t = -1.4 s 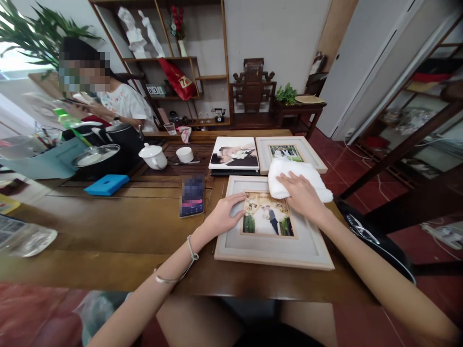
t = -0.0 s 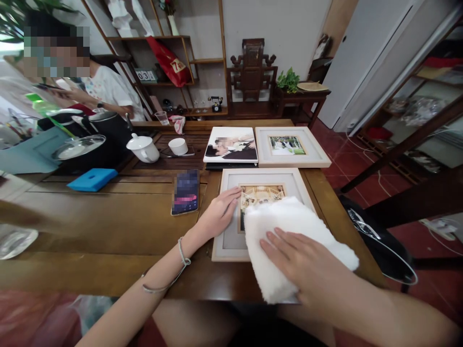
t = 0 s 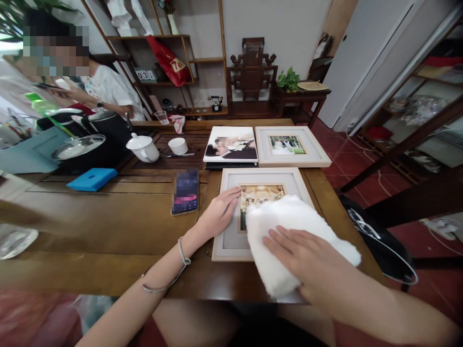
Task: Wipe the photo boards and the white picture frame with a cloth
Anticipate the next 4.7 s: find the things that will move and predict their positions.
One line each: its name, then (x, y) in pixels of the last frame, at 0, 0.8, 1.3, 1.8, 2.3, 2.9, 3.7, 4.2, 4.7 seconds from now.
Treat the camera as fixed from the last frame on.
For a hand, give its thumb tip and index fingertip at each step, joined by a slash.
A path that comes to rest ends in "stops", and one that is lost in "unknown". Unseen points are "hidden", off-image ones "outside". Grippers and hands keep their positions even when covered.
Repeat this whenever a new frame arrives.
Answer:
white folded cloth: (295, 242) (276, 257) (281, 182) (255, 179) (298, 189) (295, 184) (296, 168) (310, 223) (298, 188)
right hand: (300, 271)/(264, 241) (262, 279)/(243, 254) (292, 192)/(269, 186) (266, 197)/(243, 184) (306, 208)/(282, 194) (298, 199)/(277, 183) (302, 186)/(283, 168) (304, 235)/(288, 232) (283, 198)/(272, 183)

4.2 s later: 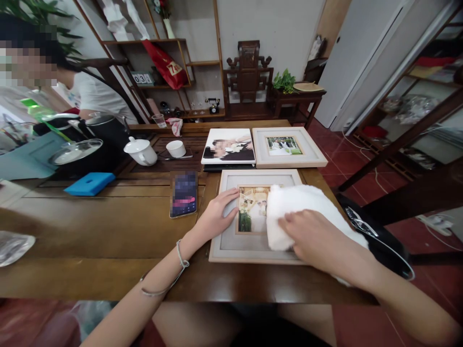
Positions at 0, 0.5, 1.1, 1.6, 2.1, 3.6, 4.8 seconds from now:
white folded cloth: (307, 222) (295, 188) (293, 205) (292, 213) (290, 206) (326, 224) (317, 261)
right hand: (301, 234)/(286, 232) (281, 198)/(270, 183) (307, 222)/(270, 208) (299, 236)/(270, 217) (279, 223)/(268, 206) (336, 245)/(301, 224) (338, 284)/(292, 260)

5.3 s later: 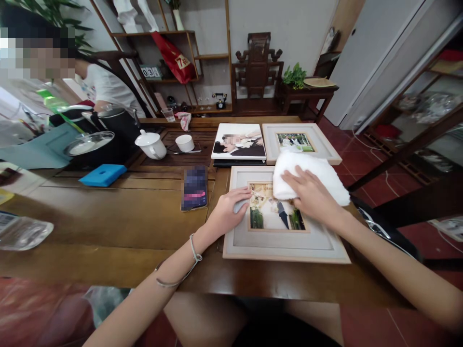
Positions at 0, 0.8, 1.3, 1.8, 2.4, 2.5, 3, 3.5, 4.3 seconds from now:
white folded cloth: (307, 179) (313, 178) (320, 232) (305, 179) (308, 189) (304, 176) (310, 259) (277, 216) (327, 209)
right hand: (300, 196)/(281, 178) (304, 194)/(289, 174) (333, 258)/(287, 228) (300, 199)/(283, 179) (302, 209)/(282, 185) (296, 195)/(279, 175) (325, 284)/(273, 249) (267, 240)/(253, 213) (319, 233)/(295, 206)

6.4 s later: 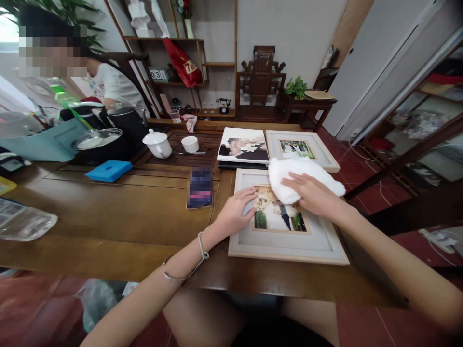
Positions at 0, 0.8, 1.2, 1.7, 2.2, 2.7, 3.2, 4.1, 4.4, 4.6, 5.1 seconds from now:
white folded cloth: (300, 180) (334, 220) (312, 191) (324, 190) (304, 207) (318, 188) (321, 251) (288, 244) (352, 225) (319, 191) (346, 252)
left hand: (256, 208)/(260, 197) (252, 198)/(259, 199) (252, 200)/(259, 199) (254, 205)/(259, 198) (253, 201)/(259, 197) (252, 200)/(259, 198) (251, 199)/(258, 197) (250, 197)/(256, 188) (253, 204)/(259, 197) stops
right hand: (301, 195)/(279, 183) (343, 239)/(307, 215) (299, 204)/(284, 185) (332, 194)/(304, 180) (306, 232)/(274, 209) (329, 198)/(307, 178) (344, 270)/(294, 244) (307, 274)/(262, 256) (355, 232)/(317, 214) (315, 204)/(295, 184) (316, 234)/(290, 209)

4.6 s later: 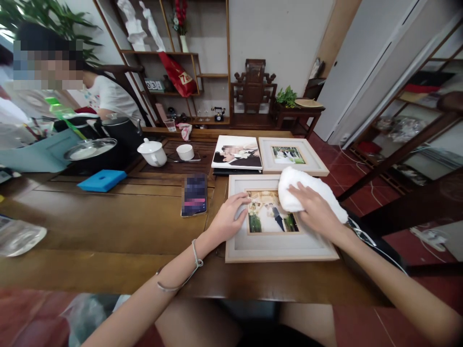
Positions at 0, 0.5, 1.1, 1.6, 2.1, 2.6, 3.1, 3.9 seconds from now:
white folded cloth: (309, 194) (334, 252) (269, 180) (262, 198) (314, 198) (280, 249) (361, 250) (351, 255)
white picture frame with golden-toned wedding photo: (272, 212) (272, 212) (272, 212) (272, 212) (272, 212) (272, 214) (253, 209) (331, 141)
left hand: (246, 209)/(252, 203) (246, 209)/(252, 203) (246, 209)/(252, 202) (231, 198)/(235, 185) (231, 195)/(230, 189) (235, 193)/(239, 192) (213, 192)/(212, 192) (275, 168)/(277, 167)
right hand: (306, 207)/(286, 188) (308, 236)/(281, 212) (273, 196)/(252, 186) (263, 219)/(239, 204) (314, 208)/(293, 191) (304, 273)/(254, 261) (370, 281)/(328, 253) (384, 165)/(386, 162)

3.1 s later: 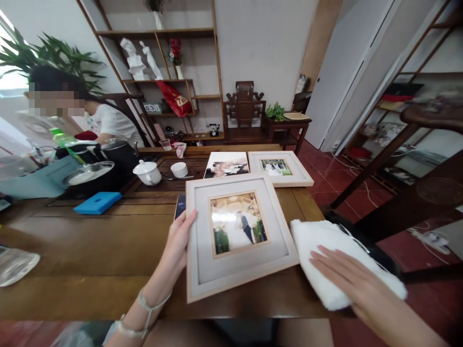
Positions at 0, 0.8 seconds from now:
white folded cloth: (341, 260) (333, 266)
white picture frame with golden-toned wedding photo: (238, 225) (307, 157)
left hand: (201, 210)/(201, 209) (261, 183)/(264, 181)
right hand: (356, 292)/(312, 265) (353, 177)/(354, 174)

